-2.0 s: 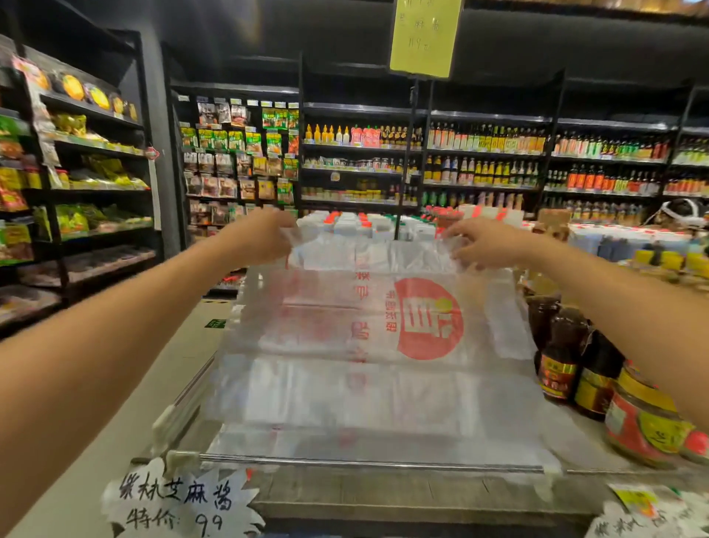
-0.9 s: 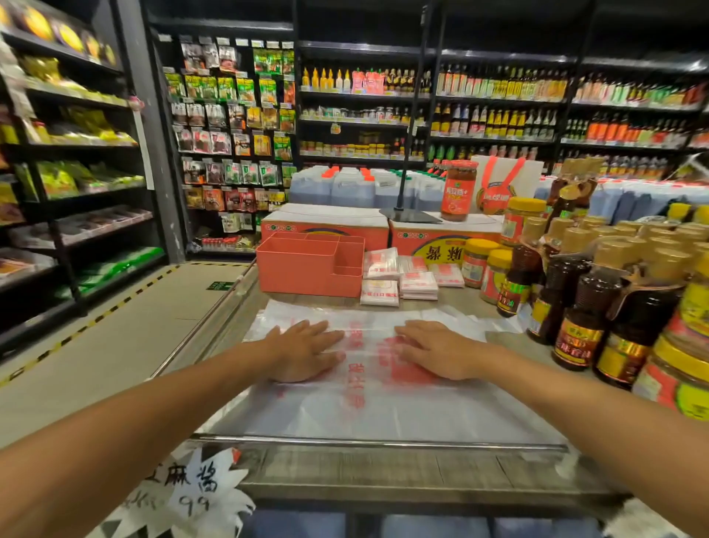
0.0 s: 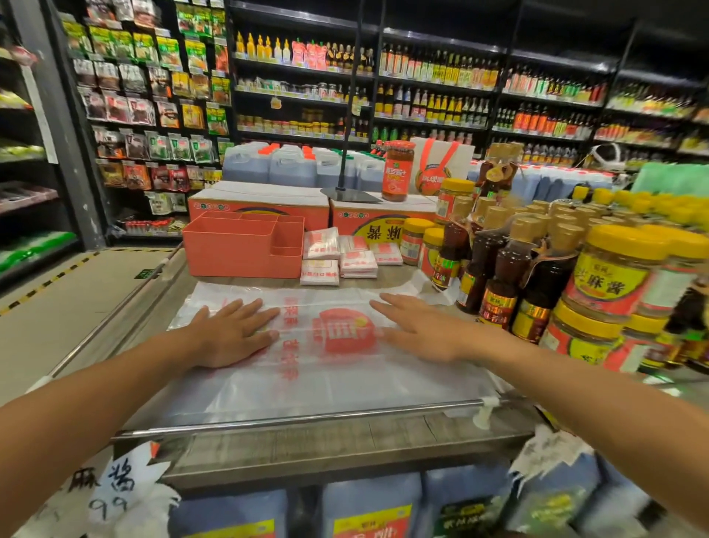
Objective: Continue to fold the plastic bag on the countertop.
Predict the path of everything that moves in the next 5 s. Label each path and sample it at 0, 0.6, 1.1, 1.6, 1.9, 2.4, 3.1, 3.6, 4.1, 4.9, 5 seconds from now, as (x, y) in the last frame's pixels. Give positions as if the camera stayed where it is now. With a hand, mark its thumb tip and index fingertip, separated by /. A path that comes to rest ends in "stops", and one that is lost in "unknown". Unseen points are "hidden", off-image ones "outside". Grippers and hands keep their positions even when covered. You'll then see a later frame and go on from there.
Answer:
translucent plastic bag with red print: (327, 342) (323, 343) (317, 346) (318, 341) (315, 329) (309, 328) (324, 329) (327, 331) (320, 331) (329, 334) (326, 333)
left hand: (282, 329)/(278, 306) (266, 355)/(283, 350) (276, 407)/(285, 363) (248, 358)/(271, 349) (251, 328)/(264, 309) (239, 342)/(249, 294) (227, 359)/(269, 336) (235, 357)/(269, 334) (273, 366)/(277, 334) (275, 359)/(278, 336) (265, 345)/(272, 340)
right hand: (379, 333)/(374, 299) (384, 357)/(374, 320) (377, 392)/(358, 354) (380, 350)/(361, 336) (380, 317)/(373, 324) (371, 329)/(356, 308) (437, 318)/(408, 306) (457, 325)/(435, 318) (327, 371)/(319, 341) (423, 354)/(415, 329) (415, 357)/(408, 330)

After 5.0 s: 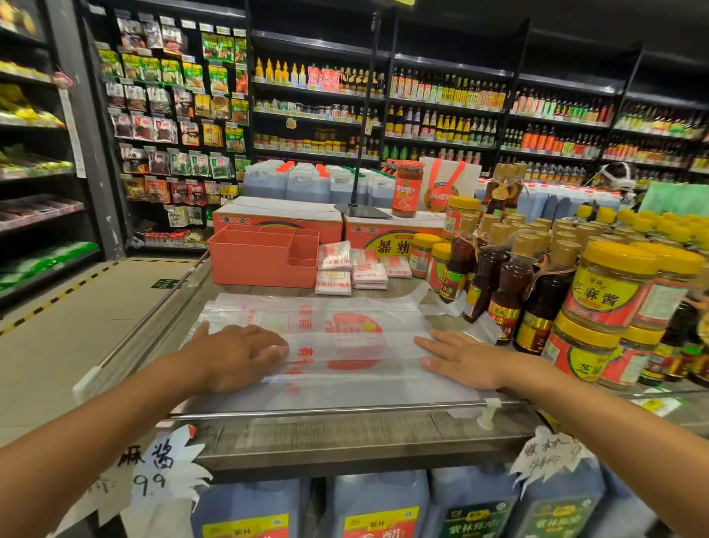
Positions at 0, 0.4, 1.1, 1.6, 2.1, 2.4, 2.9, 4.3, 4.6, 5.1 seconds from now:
translucent plastic bag with red print: (339, 337) (328, 339) (323, 336) (324, 342) (321, 328) (325, 335) (308, 346) (326, 347) (324, 340) (321, 320)
left hand: (284, 345)/(289, 343) (282, 360)/(266, 349) (275, 369)/(277, 343) (258, 354)/(258, 352) (260, 309)/(275, 283) (285, 340)/(296, 315) (293, 360)/(297, 331) (294, 355)/(294, 316) (285, 349)/(285, 332) (274, 312)/(280, 279)
right hand: (422, 361)/(415, 337) (401, 364)/(397, 336) (377, 356)/(370, 342) (382, 336)/(374, 335) (376, 305)/(368, 304) (375, 310)/(366, 308) (315, 365)/(310, 335) (359, 355)/(356, 335) (360, 334)/(361, 336) (360, 308)/(352, 297)

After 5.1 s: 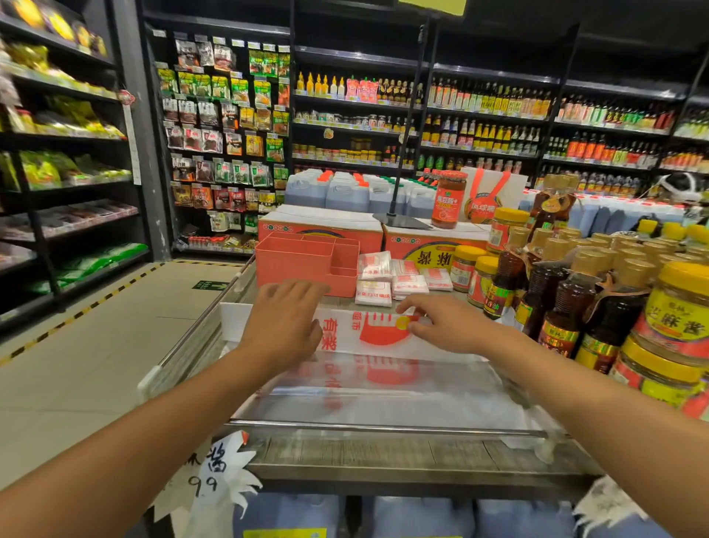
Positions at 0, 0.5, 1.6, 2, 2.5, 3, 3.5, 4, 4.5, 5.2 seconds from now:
translucent plastic bag with red print: (366, 333) (362, 334) (371, 340) (371, 341) (350, 336) (341, 323) (349, 202) (376, 186) (383, 338) (376, 364)
left hand: (320, 322)/(327, 289) (332, 355)/(336, 331) (313, 353)/(314, 330) (314, 352)/(313, 329) (315, 350)/(313, 329) (310, 309)/(313, 306) (311, 226)/(251, 191) (380, 232)/(384, 236) (380, 356)/(387, 345) (372, 379)/(384, 373)
right hand: (405, 322)/(397, 310) (394, 331)/(390, 319) (434, 365)/(438, 337) (437, 349)/(455, 350) (338, 352)/(336, 343) (327, 314)/(329, 311) (357, 160)/(352, 170) (391, 72)/(384, 78) (384, 262)/(383, 264) (402, 372)/(383, 349)

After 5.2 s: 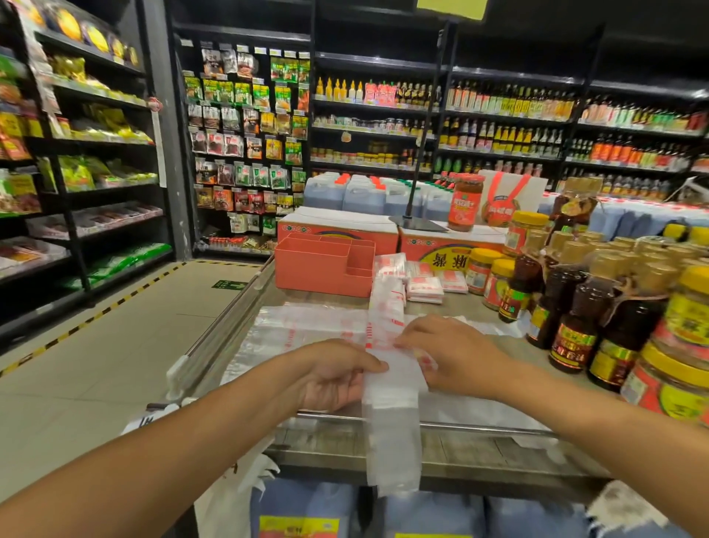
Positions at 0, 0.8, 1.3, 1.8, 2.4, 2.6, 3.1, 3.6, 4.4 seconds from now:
translucent plastic bag with red print: (390, 361) (402, 379) (402, 366) (401, 340) (393, 339) stops
left hand: (386, 374)/(397, 369) (368, 390)/(392, 388) (376, 378)/(387, 355) (377, 375)/(374, 345) (379, 371)/(366, 337) (378, 371)/(371, 347) (381, 369)/(387, 370) (380, 373)/(390, 372) (370, 375)/(378, 376)
right hand: (416, 369)/(397, 347) (410, 392)/(397, 382) (417, 376)/(418, 383) (422, 349)/(421, 355) (403, 337)/(408, 353) (399, 342)/(409, 345) (400, 347)/(414, 355) (402, 360)/(410, 351) (401, 375)/(403, 339)

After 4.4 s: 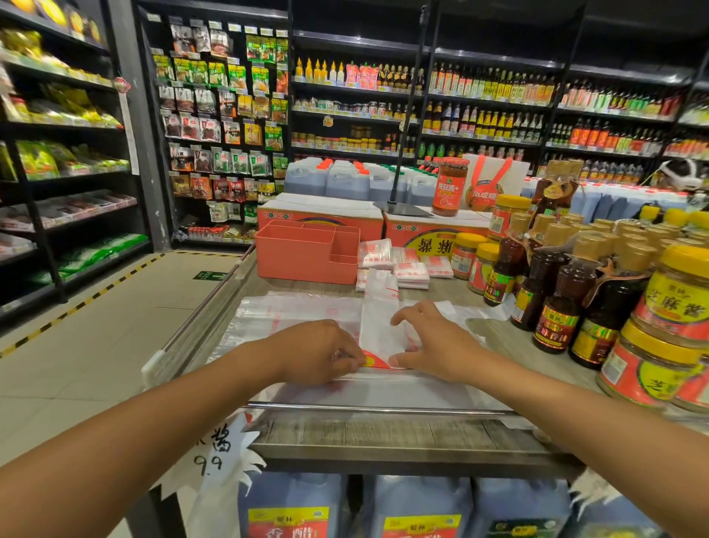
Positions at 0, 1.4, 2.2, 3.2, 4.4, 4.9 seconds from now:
translucent plastic bag with red print: (381, 328) (378, 326) (380, 327) (378, 323) (378, 312) (379, 310)
left hand: (357, 363)/(365, 363) (361, 360)/(365, 360) (375, 374)/(384, 344) (369, 343)/(380, 337) (362, 334)/(372, 324) (360, 325)/(369, 318)
right hand: (388, 362)/(389, 325) (369, 322)/(379, 303) (388, 351)/(393, 314) (388, 358)/(384, 326) (391, 323)/(389, 327) (395, 329)/(393, 328)

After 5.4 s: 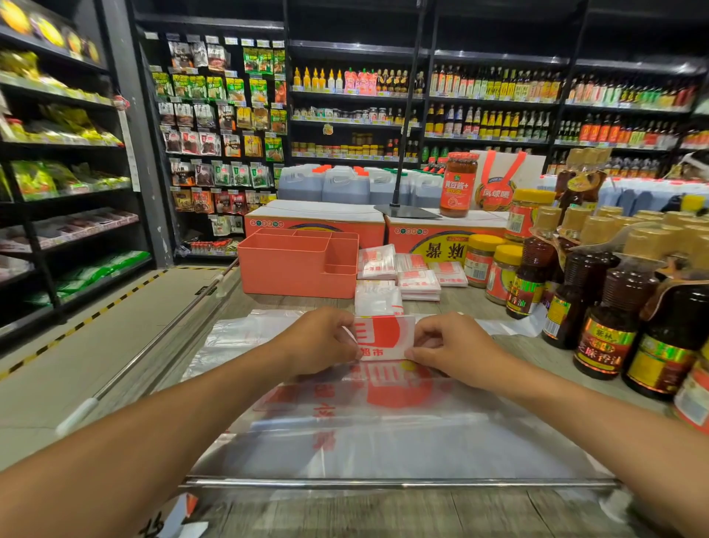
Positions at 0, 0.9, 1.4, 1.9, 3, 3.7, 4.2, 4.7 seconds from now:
left hand: (359, 352)/(368, 348) (363, 350)/(366, 335) (363, 350)/(361, 331) (364, 349)/(362, 336) (358, 341)/(363, 331) (363, 344)/(366, 344) (364, 343)/(361, 341) (365, 343)/(363, 318)
right hand: (407, 353)/(409, 353) (402, 341)/(407, 347) (409, 345)/(415, 353) (403, 351)/(412, 315) (395, 340)/(391, 329) (410, 347)/(400, 341) (408, 334)/(405, 335) (402, 346)/(398, 303)

